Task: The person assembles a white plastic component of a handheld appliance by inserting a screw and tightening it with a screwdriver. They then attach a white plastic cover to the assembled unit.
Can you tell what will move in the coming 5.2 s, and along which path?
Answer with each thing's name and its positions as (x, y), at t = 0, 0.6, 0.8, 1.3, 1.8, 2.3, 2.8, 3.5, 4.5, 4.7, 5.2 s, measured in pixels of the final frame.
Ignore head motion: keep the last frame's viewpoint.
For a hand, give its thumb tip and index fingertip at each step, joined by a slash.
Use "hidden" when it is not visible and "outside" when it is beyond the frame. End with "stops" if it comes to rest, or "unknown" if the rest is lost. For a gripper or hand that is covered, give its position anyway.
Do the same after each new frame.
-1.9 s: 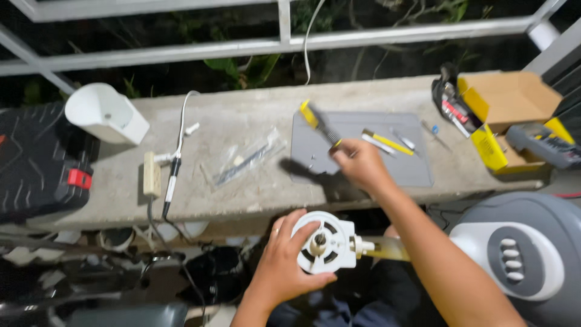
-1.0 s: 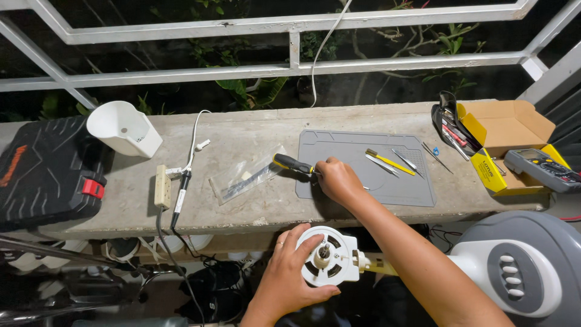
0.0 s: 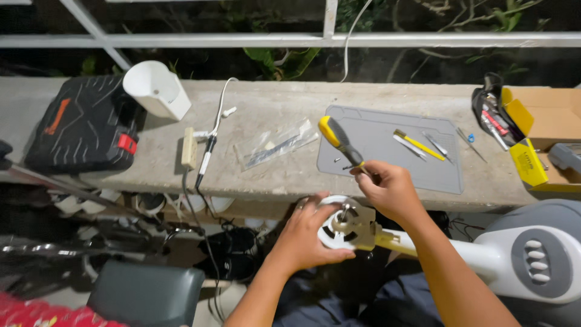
yellow and black screwdriver: (354, 158) (352, 208) (339, 222) (331, 224) (332, 225) (332, 228) (337, 225) (402, 193) (394, 194) (395, 195) (389, 197)
white and grey electric fan with exposed motor: (463, 256) (456, 256) (451, 256) (444, 257) (444, 257) (447, 255) (444, 255) (459, 255) (455, 252) stops
small metal screw: hidden hidden hidden hidden hidden hidden hidden (369, 245) (337, 232) stops
left hand: (350, 254)/(342, 202) (346, 251)/(335, 201) (346, 253)/(337, 200) (346, 252)/(333, 196) (348, 253)/(332, 197) (348, 250)/(334, 196) (348, 255)/(331, 200) (342, 232)/(330, 224) (340, 238)/(337, 230) stops
right hand: (360, 175)/(351, 177) (361, 225)/(355, 222) (353, 227)/(346, 227) (346, 231)/(345, 228) (345, 233)/(347, 226) (347, 232)/(349, 228) (351, 234)/(346, 229) (388, 214)/(384, 201) (369, 210)/(370, 196) (369, 212)/(371, 198) (365, 212)/(366, 200)

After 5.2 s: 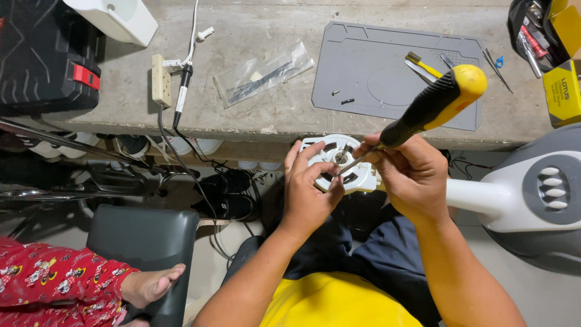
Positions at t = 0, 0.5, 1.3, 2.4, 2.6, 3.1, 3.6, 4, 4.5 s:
yellow and black screwdriver: (397, 134) (389, 139) (375, 127) (369, 132) (373, 132) (369, 133) (372, 132) (370, 136) (379, 136)
small metal screw: (336, 175) (334, 182) (331, 187) (328, 191) (329, 189) (329, 187) hidden hidden hidden
left hand: (339, 181)/(336, 173) (344, 191)/(334, 176) stops
right hand: (367, 153)/(369, 138) (354, 158)/(359, 144) (349, 155)/(356, 147) (344, 159)/(350, 154) (350, 161)/(341, 149) (348, 157)/(346, 149) (344, 154)/(353, 147) (339, 159)/(346, 153) (350, 163)/(344, 156)

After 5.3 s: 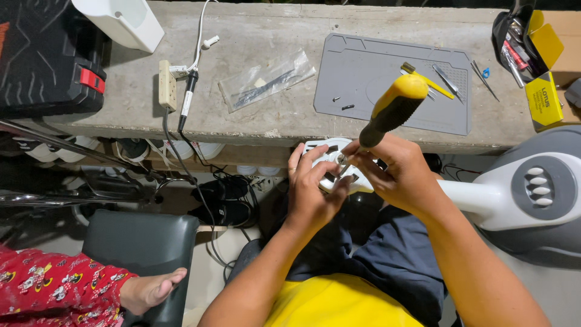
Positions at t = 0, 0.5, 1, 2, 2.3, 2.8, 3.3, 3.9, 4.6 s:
yellow and black screwdriver: (373, 135) (370, 137) (380, 138) (372, 135) (362, 138) (372, 134) (423, 112) (395, 129) (402, 114)
white and grey electric fan with exposed motor: (460, 196) (475, 199) (468, 200) (464, 197) (462, 197) (463, 196) (471, 196) stops
left hand: (348, 182)/(338, 176) (345, 178)/(334, 178) (359, 207)/(334, 149) stops
right hand: (355, 156)/(348, 150) (386, 131)/(388, 62) (400, 139)/(391, 97) (356, 133)/(360, 121) (339, 129)/(349, 121) (388, 138)/(389, 74) (471, 98)/(468, 42) (418, 128)/(401, 96) (417, 101)/(403, 76)

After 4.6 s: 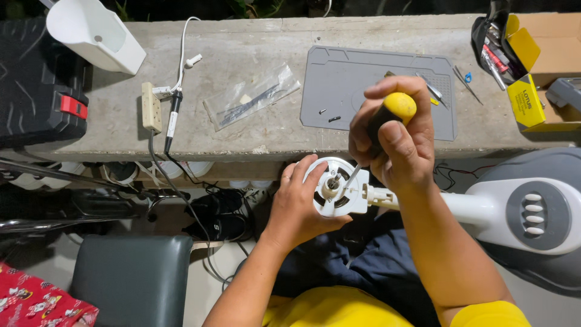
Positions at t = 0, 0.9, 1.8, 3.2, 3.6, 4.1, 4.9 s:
yellow and black screwdriver: (377, 138) (336, 137) (323, 143) (369, 115) (347, 128) (359, 138) (367, 136)
white and grey electric fan with exposed motor: (461, 208) (443, 208) (448, 208) (452, 206) (452, 207) (459, 210) (462, 212)
left hand: (349, 220)/(324, 163) (345, 223)/(315, 159) (343, 217)/(318, 161) (348, 221)/(318, 162) (346, 226)/(319, 163) (342, 225)/(323, 161) (342, 231)/(334, 171)
right hand: (390, 127)/(376, 99) (355, 126)/(343, 83) (330, 149)/(314, 116) (404, 98)/(391, 51) (354, 115)/(355, 83) (354, 133)/(368, 96) (345, 123)/(351, 107)

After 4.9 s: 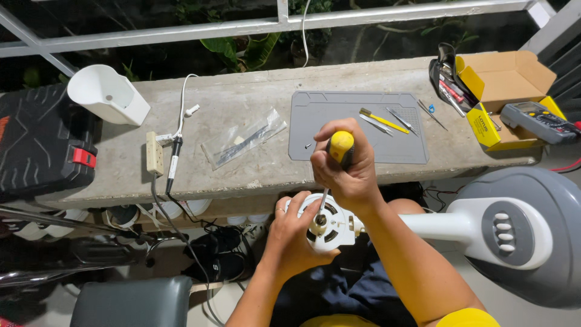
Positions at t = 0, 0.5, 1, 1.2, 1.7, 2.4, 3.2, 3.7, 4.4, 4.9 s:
yellow and black screwdriver: (334, 163) (327, 168) (334, 170) (333, 175) (332, 172) (341, 130) (353, 132) stops
left hand: (334, 255)/(321, 198) (335, 255)/(321, 198) (334, 254)/(321, 199) (334, 255)/(321, 202) (334, 254)/(321, 200) (334, 251)/(320, 197) (338, 254)/(322, 196) (335, 249)/(322, 195) (335, 252)/(321, 192) (325, 255)/(302, 186)
right hand: (317, 154)/(322, 142) (343, 159)/(318, 126) (340, 167)/(327, 147) (343, 174)/(319, 157) (337, 169)/(322, 146) (346, 148)/(325, 148) (362, 141)/(365, 138) outside (352, 224)/(355, 201) (359, 228)/(356, 204)

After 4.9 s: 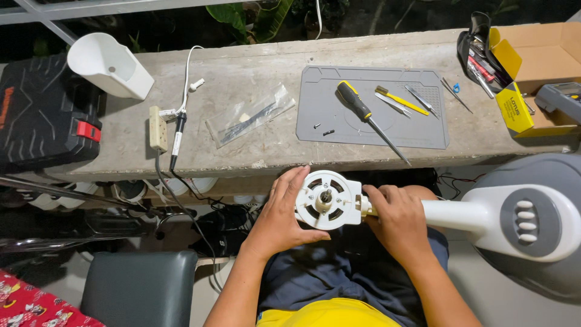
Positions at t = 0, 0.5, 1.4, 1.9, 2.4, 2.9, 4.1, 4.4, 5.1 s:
white and grey electric fan with exposed motor: (447, 214) (473, 229) (504, 207) (496, 239) (366, 279) (317, 248) (325, 214) (324, 212) (279, 207)
left hand: (330, 239)/(309, 167) (337, 213)/(302, 142) (377, 222)/(367, 183) (379, 262)/(371, 220) (335, 274)/(318, 226) (307, 265)/(293, 246) (303, 243)/(298, 241) (291, 249)/(290, 234) (147, 142)/(136, 127)
right hand: (368, 213)/(367, 189) (386, 220)/(382, 177) (427, 194)/(465, 137) (401, 233)/(438, 162) (307, 272)/(280, 223) (274, 258)/(252, 227) (276, 223)/(270, 206) (271, 222)/(266, 204) (257, 208)/(252, 171)

